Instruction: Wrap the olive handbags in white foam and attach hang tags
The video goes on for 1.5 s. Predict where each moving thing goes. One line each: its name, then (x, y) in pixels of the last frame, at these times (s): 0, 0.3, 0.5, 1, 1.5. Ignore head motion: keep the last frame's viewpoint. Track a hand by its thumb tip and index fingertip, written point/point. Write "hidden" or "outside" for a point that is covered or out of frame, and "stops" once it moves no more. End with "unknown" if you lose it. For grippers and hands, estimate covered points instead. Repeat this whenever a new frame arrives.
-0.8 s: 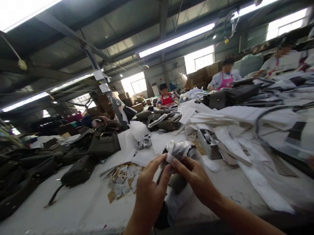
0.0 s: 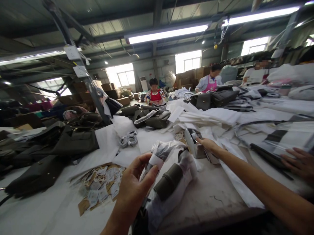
olive handbag wrapped in white foam: (168, 183) (166, 180) (166, 179) (167, 183) (166, 192)
left hand: (158, 164)/(154, 156) (156, 165)/(153, 156) (156, 164)/(153, 156) (158, 164)/(154, 156) (164, 168)/(159, 159)
right hand: (194, 137)/(199, 143) (203, 136)/(201, 142) (201, 149)/(201, 152) (204, 154)/(203, 153) (167, 168)/(169, 177)

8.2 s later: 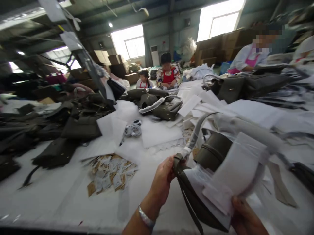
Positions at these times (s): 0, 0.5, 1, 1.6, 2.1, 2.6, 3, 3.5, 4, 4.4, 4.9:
olive handbag wrapped in white foam: (221, 176) (171, 203) stops
hang tag with string: hidden hidden hidden hidden (114, 176) (144, 192) (145, 180) (143, 181) (140, 178) (148, 176) (151, 176)
left hand: (171, 157)/(183, 157) (134, 172)/(137, 170) (122, 160)/(121, 158) (116, 154)/(117, 152) (106, 146)/(111, 143) (128, 161)/(136, 155) (145, 170)/(146, 171) (144, 172)/(145, 174) (147, 177)/(146, 181) (148, 174)/(150, 176) (148, 174)/(150, 173)

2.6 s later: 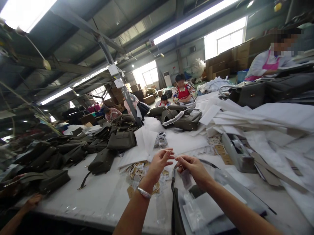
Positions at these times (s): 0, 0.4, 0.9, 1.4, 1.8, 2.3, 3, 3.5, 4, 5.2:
hang tag with string: (185, 178) (184, 171) (181, 173) (178, 171) (185, 170) (187, 171) (179, 178) (177, 179) hidden (171, 177)
left hand: (171, 151)/(174, 151) (183, 162)/(183, 165) (181, 165)/(181, 169) (185, 168)/(184, 173) (185, 167)/(186, 171) (185, 168)/(186, 169) (171, 177)/(172, 178) (179, 177)/(180, 179) (166, 170)/(167, 171) (168, 172)/(166, 164)
right hand: (178, 157)/(175, 161) (183, 162)/(183, 170) (183, 169)/(183, 175) (184, 168)/(185, 178) (189, 165)/(186, 170) (189, 166)/(187, 170) (182, 174)/(185, 182) (179, 173)/(180, 179) (178, 178)/(177, 173) (170, 173)/(173, 174)

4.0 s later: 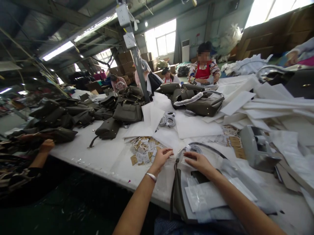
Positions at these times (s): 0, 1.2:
right hand: (184, 159)/(183, 155) (177, 153)/(178, 154)

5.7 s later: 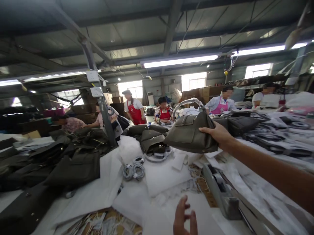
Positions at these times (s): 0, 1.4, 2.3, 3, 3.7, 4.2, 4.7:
olive handbag with gold clasp: (191, 134) outside outside outside stops
right hand: (198, 128)/(201, 123) outside/(199, 224) outside outside (175, 188)/(170, 180) (178, 180)/(176, 179) unknown

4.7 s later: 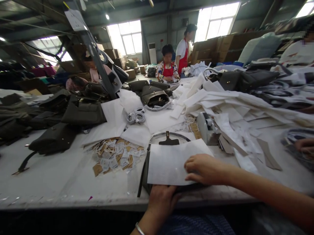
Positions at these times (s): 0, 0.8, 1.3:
left hand: (179, 194)/(179, 180) (187, 199)/(189, 196) (173, 173)/(173, 159)

